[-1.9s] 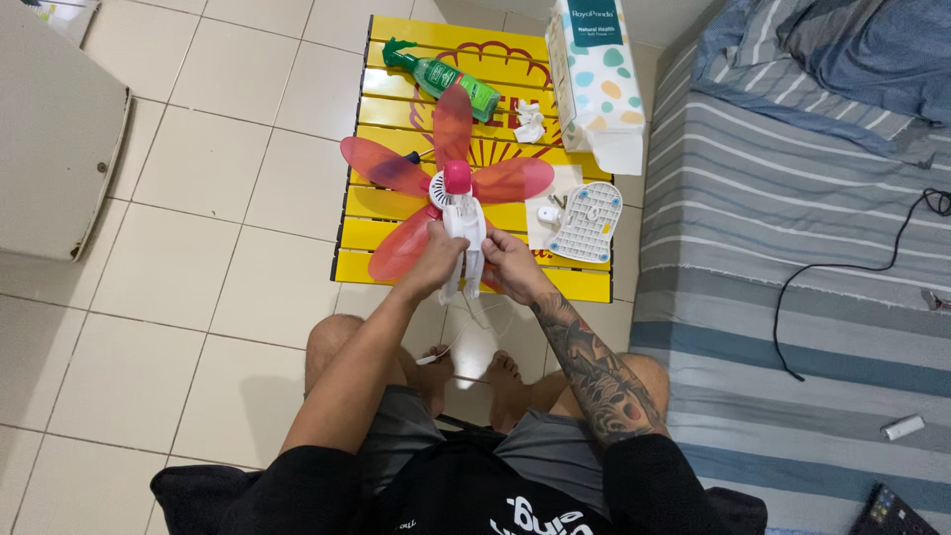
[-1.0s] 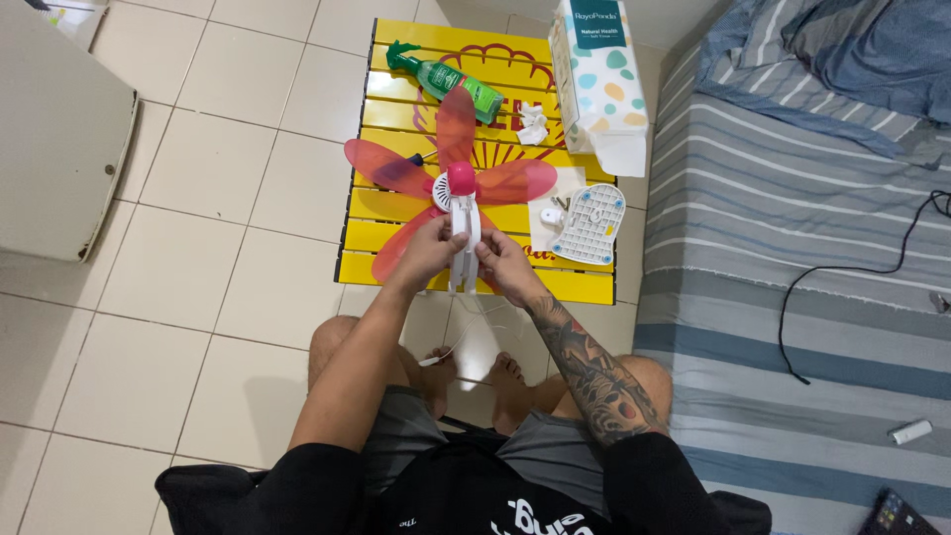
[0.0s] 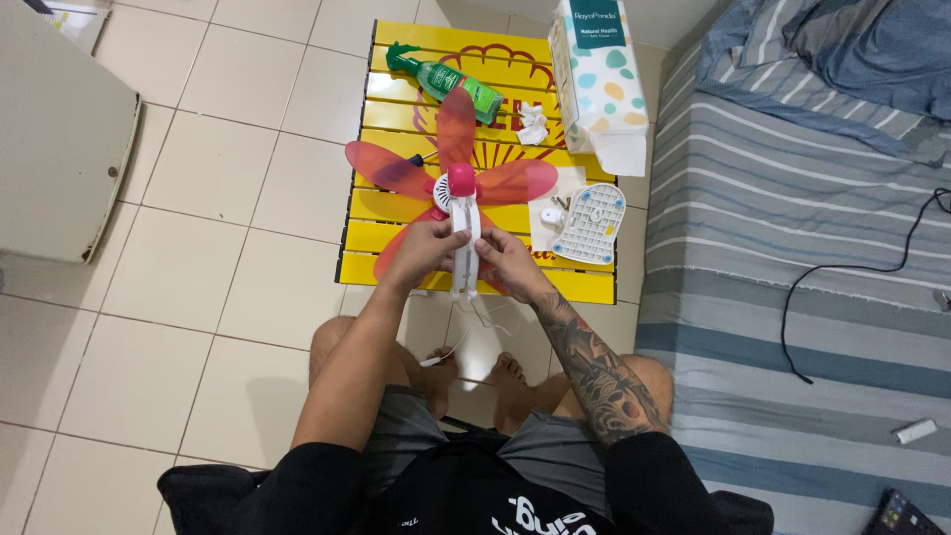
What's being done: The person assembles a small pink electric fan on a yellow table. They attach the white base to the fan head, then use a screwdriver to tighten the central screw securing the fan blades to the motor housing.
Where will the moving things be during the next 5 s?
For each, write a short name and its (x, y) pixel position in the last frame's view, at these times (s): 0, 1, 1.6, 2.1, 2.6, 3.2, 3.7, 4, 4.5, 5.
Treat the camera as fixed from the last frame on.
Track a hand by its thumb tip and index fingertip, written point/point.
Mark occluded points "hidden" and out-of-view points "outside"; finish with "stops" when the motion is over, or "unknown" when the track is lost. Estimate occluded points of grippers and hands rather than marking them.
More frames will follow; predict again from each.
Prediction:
left hand: (467, 233)/(473, 231) (471, 235)/(471, 237) (476, 240)/(477, 227) (450, 208)/(475, 216) (450, 195)/(478, 208) (445, 187)/(469, 189) (460, 196)/(484, 200) (463, 198)/(483, 194) (454, 203)/(477, 194) (452, 199)/(477, 194)
right hand: (478, 241)/(467, 238) (461, 267)/(465, 248) (456, 265)/(472, 236) (461, 259)/(470, 230) (472, 238)/(469, 227) (483, 242)/(465, 258) (471, 273)/(478, 265) (479, 264)/(482, 248) (480, 263)/(487, 234) (468, 262)/(484, 249)

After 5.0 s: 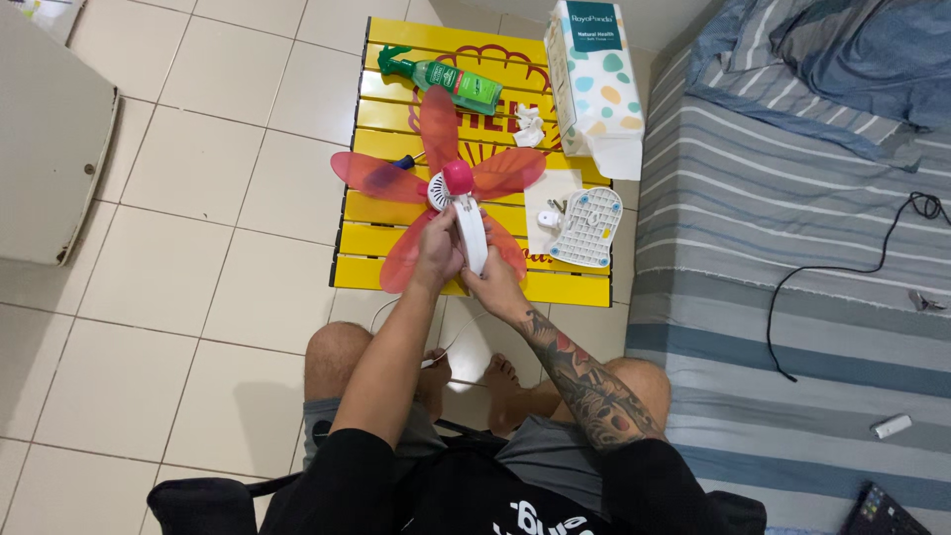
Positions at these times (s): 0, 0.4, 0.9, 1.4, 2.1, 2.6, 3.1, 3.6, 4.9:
pink-bladed fan with white stem: (450, 190) (448, 189) (447, 189) (449, 186) (446, 185) (448, 181) (449, 179) (451, 181) (468, 198)
left hand: (448, 204)/(473, 199) (441, 201)/(466, 199) (450, 197)/(450, 211) (465, 212)/(448, 213) (459, 209)/(443, 210) (462, 205)/(446, 209) (463, 204)/(445, 206) (466, 205)/(450, 205) (482, 226)/(463, 216)
right hand: (464, 268)/(480, 255) (453, 276)/(470, 259) (453, 272)/(470, 261) (446, 285)/(452, 253) (554, 177)/(553, 180) (558, 187)/(556, 187) (558, 194)/(556, 189) (555, 195)/(554, 189) (483, 222)/(481, 217)

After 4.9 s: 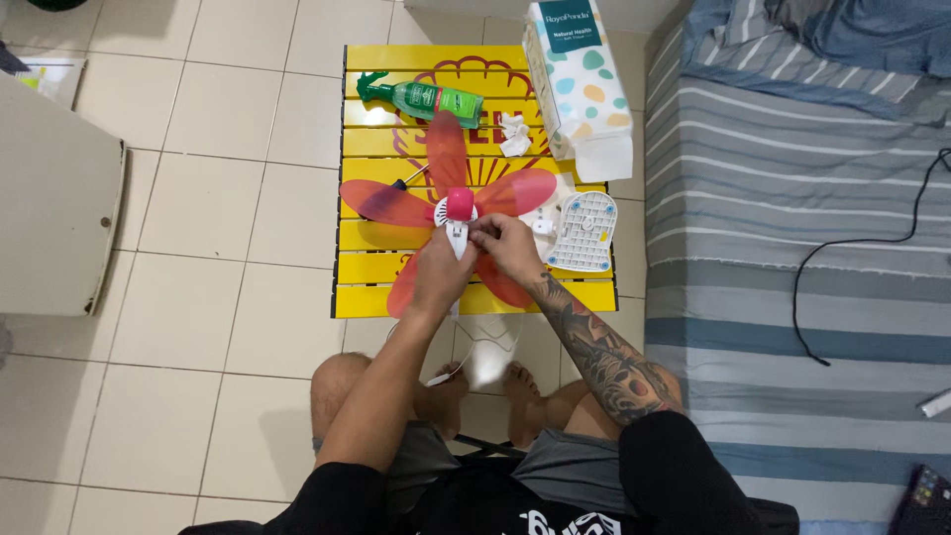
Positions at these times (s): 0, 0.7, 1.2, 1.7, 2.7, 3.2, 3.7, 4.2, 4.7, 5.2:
left hand: (472, 240)/(454, 232) (483, 251)/(457, 236) (485, 249)/(464, 237) (484, 250)/(466, 231) (473, 242)/(477, 233) (475, 245)/(476, 230) (477, 249)/(472, 230) (483, 252)/(468, 229) (487, 242)/(466, 212) (484, 243)/(460, 202)
right hand: (476, 235)/(474, 229) (484, 234)/(480, 227) (489, 232)/(486, 225) (482, 231)/(479, 226) (483, 230)/(478, 225) (473, 237)/(482, 220) (459, 240)/(479, 214) (470, 230)/(482, 211) (484, 219)/(494, 204) (486, 220)/(496, 204)

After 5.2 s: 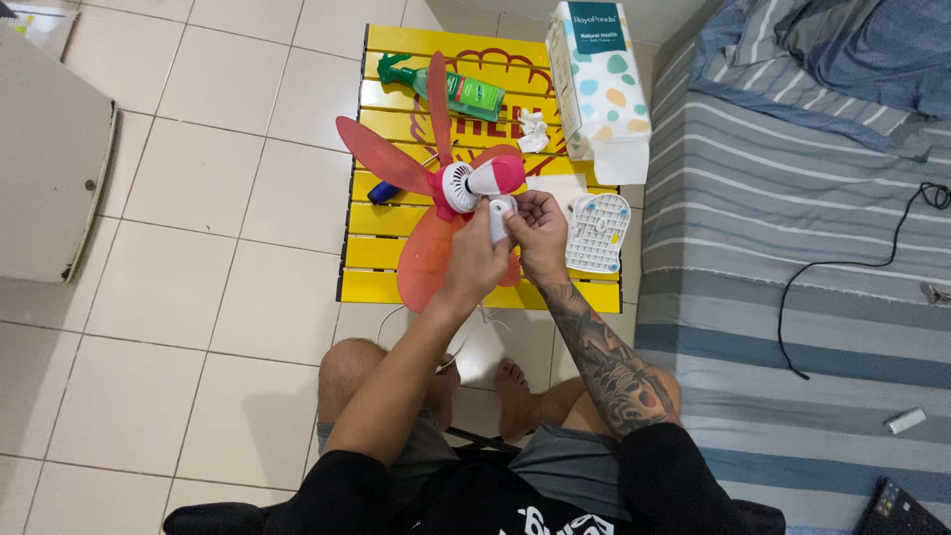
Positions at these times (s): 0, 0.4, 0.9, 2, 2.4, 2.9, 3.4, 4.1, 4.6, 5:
left hand: (508, 236)/(487, 192) (509, 233)/(492, 201) (500, 233)/(491, 215) (477, 232)/(484, 214) (476, 226)/(479, 216) (567, 205)/(577, 201) (559, 197)/(563, 194) (573, 179)/(572, 177) (451, 205)/(450, 210) (465, 215)/(467, 218)
right hand: (509, 212)/(519, 198) (502, 215)/(516, 199) (491, 221)/(509, 206) (479, 255)/(508, 199) (479, 253)/(507, 209) (479, 254)/(505, 222) (480, 261)/(506, 231) (481, 253)/(506, 230) stops

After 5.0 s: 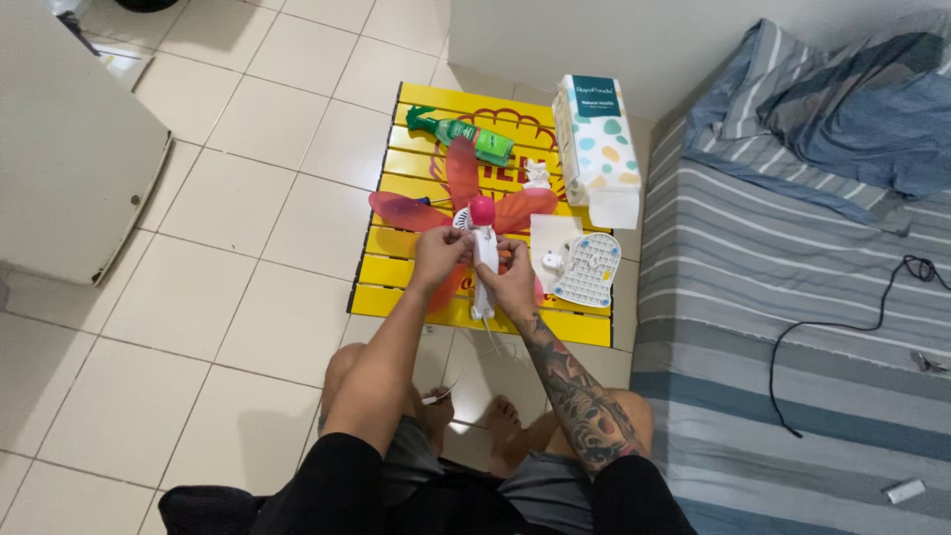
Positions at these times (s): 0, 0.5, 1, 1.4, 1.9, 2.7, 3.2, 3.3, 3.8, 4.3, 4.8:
left hand: (468, 236)/(469, 239) (469, 236)/(469, 240) (465, 240)/(466, 236) (488, 254)/(463, 235) (490, 249)/(470, 237) (477, 242)/(470, 240) (478, 241)/(472, 240) (477, 242)/(471, 239) (476, 243)/(470, 241) (479, 244)/(474, 230) (473, 234)/(470, 218)
right hand: (479, 264)/(499, 249) (475, 265)/(496, 249) (471, 264)/(492, 247) (480, 266)/(486, 243) (497, 261)/(496, 240) (498, 261)/(497, 240) (498, 259)/(498, 237) (496, 258)/(498, 236) (507, 208)/(508, 196) (422, 188)/(420, 189) (426, 192)/(419, 192)

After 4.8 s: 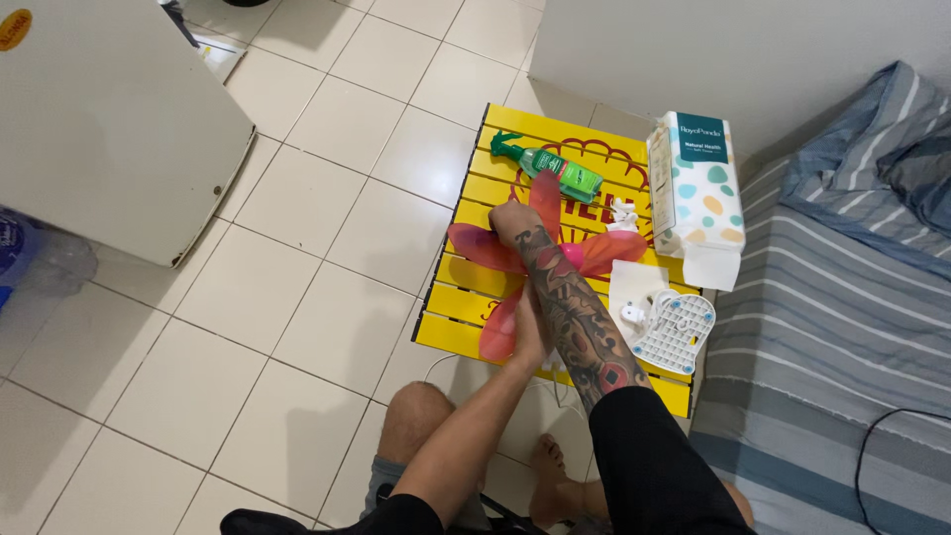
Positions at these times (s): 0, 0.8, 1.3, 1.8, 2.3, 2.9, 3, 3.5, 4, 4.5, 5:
blue-handled screwdriver: hidden hidden (493, 218) (480, 208) (588, 161) (688, 312) (680, 316) (663, 315) (659, 313) (642, 312) (624, 303)
left hand: (555, 289)/(553, 269) (544, 292)/(559, 279) (547, 290)/(562, 283) (540, 292)/(557, 281) (565, 291)/(559, 288) (556, 295)/(549, 291) (556, 296)/(549, 292) (557, 296)/(550, 291) (559, 296)/(551, 291) (545, 289)/(538, 283) (534, 284)/(525, 277)
right hand: (503, 227)/(495, 226) (495, 225)/(491, 221) (489, 219)/(485, 217) (485, 195)/(487, 188) (573, 161)/(590, 153) (682, 300)/(734, 284) (689, 302)/(734, 293) (667, 306)/(708, 301) (664, 305)/(702, 304) (651, 307)/(683, 304) (652, 303)/(664, 295)

